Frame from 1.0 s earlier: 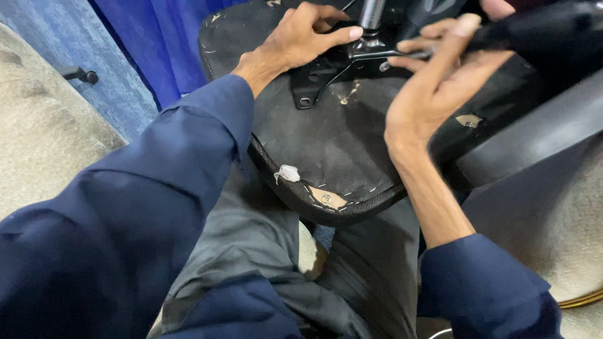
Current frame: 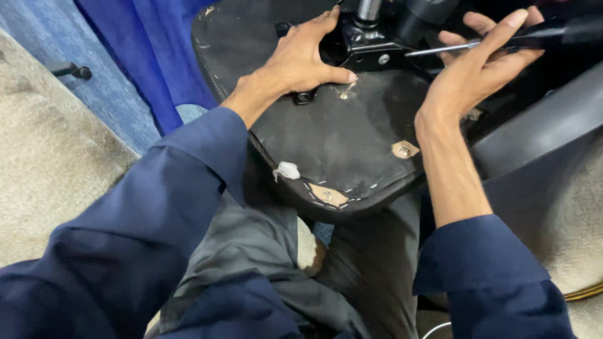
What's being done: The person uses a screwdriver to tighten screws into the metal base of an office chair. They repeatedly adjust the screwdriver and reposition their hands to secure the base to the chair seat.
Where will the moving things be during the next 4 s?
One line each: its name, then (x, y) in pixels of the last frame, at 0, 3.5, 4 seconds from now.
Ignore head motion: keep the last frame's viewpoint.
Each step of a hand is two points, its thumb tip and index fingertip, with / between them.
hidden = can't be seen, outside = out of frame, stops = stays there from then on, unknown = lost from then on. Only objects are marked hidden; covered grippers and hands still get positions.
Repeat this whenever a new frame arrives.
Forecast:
black-handled screwdriver: (514, 40) (504, 43) (367, 35)
left hand: (348, 81)/(331, 8) outside (327, 45)/(332, 15)
right hand: (515, 24)/(524, 8) (487, 32)/(459, 22) (334, 36)/(343, 31)

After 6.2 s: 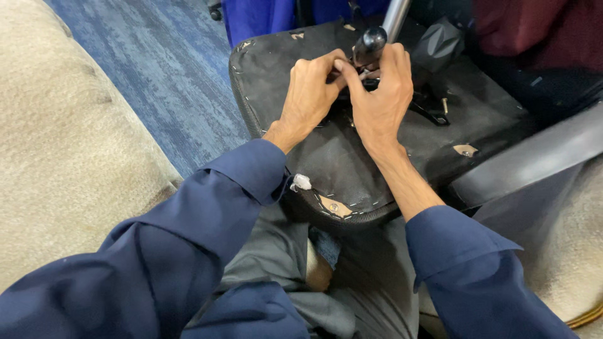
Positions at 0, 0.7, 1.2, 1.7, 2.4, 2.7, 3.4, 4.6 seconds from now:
black-handled screwdriver: (366, 51) (366, 53) (381, 63) (371, 54) (372, 62) (372, 57) (376, 53) (377, 43)
left hand: (349, 70)/(347, 59) (349, 76)/(351, 64) (355, 77)/(360, 61) (354, 77)/(354, 47) (356, 78)/(356, 57) (352, 78)/(359, 61) (357, 74)/(363, 50) (356, 70)/(361, 43)
right hand: (343, 62)/(363, 56) (345, 66)/(367, 54) (349, 60)/(372, 54) (348, 65)/(373, 48) (349, 66)/(368, 53) (346, 65)/(365, 56) (356, 65)/(371, 43) (359, 59)/(387, 39)

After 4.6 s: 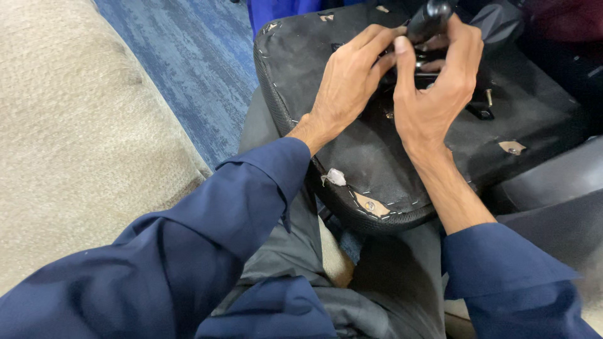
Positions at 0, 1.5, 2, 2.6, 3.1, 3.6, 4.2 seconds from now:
black-handled screwdriver: (424, 25) (435, 40) (436, 44) (447, 42) (451, 40) (456, 34) (456, 16)
left hand: (394, 56)/(402, 26) (402, 66)/(402, 27) (406, 67)/(405, 35) (407, 65)/(403, 32) (408, 63)/(407, 32) (409, 59)/(411, 27) (414, 57)/(422, 23)
right hand: (400, 43)/(436, 20) (401, 38)/(443, 22) (400, 42)/(438, 27) (410, 38)/(441, 26) (416, 40)/(446, 25) (419, 35)/(457, 11) (427, 39)/(471, 5)

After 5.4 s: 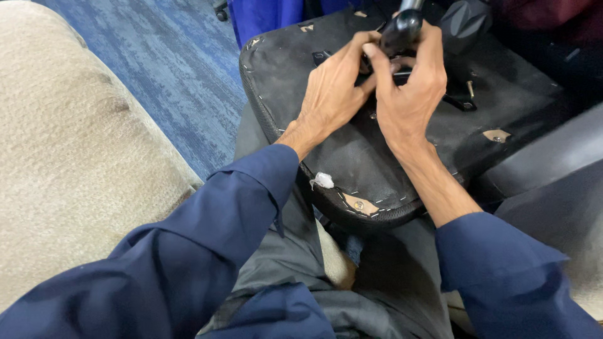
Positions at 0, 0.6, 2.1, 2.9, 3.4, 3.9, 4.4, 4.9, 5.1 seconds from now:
black-handled screwdriver: (398, 35) (381, 15) (375, 24) (382, 35) (382, 40) (375, 31) (386, 33) (379, 37) (371, 36)
left hand: (378, 68)/(375, 38) (371, 58)/(365, 15) (366, 59)/(366, 22) (369, 62)/(365, 36) (368, 64)/(365, 38) (365, 61)/(366, 35) (366, 59)/(355, 42) (366, 58)/(358, 35) (360, 53)/(355, 29)
right hand: (371, 48)/(401, 22) (369, 31)/(397, 1) (371, 45)/(393, 11) (356, 45)/(390, 22) (354, 42)/(382, 30) (365, 47)/(387, 21) (360, 45)/(404, 14) (352, 42)/(382, 21) (359, 46)/(377, 26)

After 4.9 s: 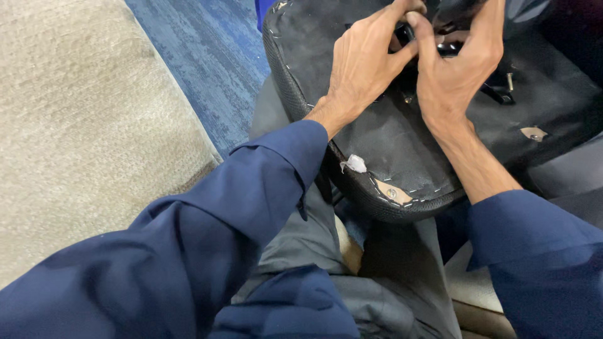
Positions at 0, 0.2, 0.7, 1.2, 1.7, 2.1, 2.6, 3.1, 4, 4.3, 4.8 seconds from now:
black-handled screwdriver: (450, 13) (440, 11) (441, 19) (443, 18) (452, 12) outside (438, 61) (440, 69) (436, 93) stops
left hand: (421, 38)/(417, 9) (416, 31)/(416, 0) (412, 39)/(410, 12) (417, 37)/(415, 3) (423, 39)/(426, 8) (416, 42)/(424, 1) (393, 58)/(411, 71) (410, 56)/(413, 73) (431, 66)/(431, 86) (431, 61)/(422, 87) (435, 63)/(419, 87)
right hand: (414, 15)/outside (422, 21)/outside (413, 17)/(446, 8) (413, 21)/(454, 0) (418, 19)/(453, 11) (423, 23)/outside (390, 46)/(424, 34) (418, 72)/(443, 40) (450, 65)/(430, 79) (422, 84)/(442, 72) (440, 76)/(432, 63)

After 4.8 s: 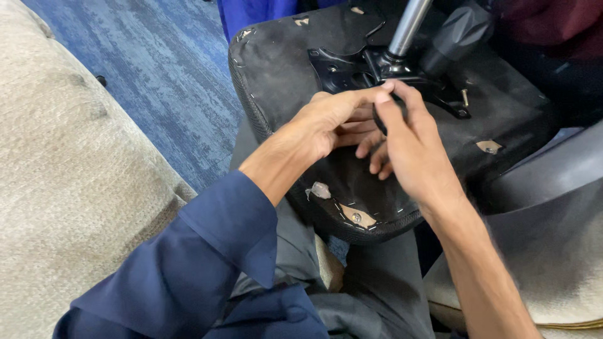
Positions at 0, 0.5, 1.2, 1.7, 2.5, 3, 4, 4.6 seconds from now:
black-handled screwdriver: (384, 115) (377, 115) (377, 87) (390, 75) (405, 84) (413, 79) (412, 69) (417, 76)
black metal chair base plate with silver post: (392, 72) (392, 72) (392, 72) (382, 73) (388, 57) (405, 50) stops
left hand: (386, 87)/(374, 108) (374, 89)/(373, 103) (366, 58)/(365, 87) (359, 99)/(341, 43) (371, 92)/(335, 43) (381, 79)/(373, 36) (384, 74)/(395, 44) (390, 75)/(406, 47)
right hand: (387, 103)/(383, 87) (393, 98)/(366, 98) (361, 95)/(377, 60) (349, 61)/(388, 54) (362, 61)/(395, 63) (371, 60)/(405, 60) (384, 70)/(420, 33) (392, 75)/(429, 47)

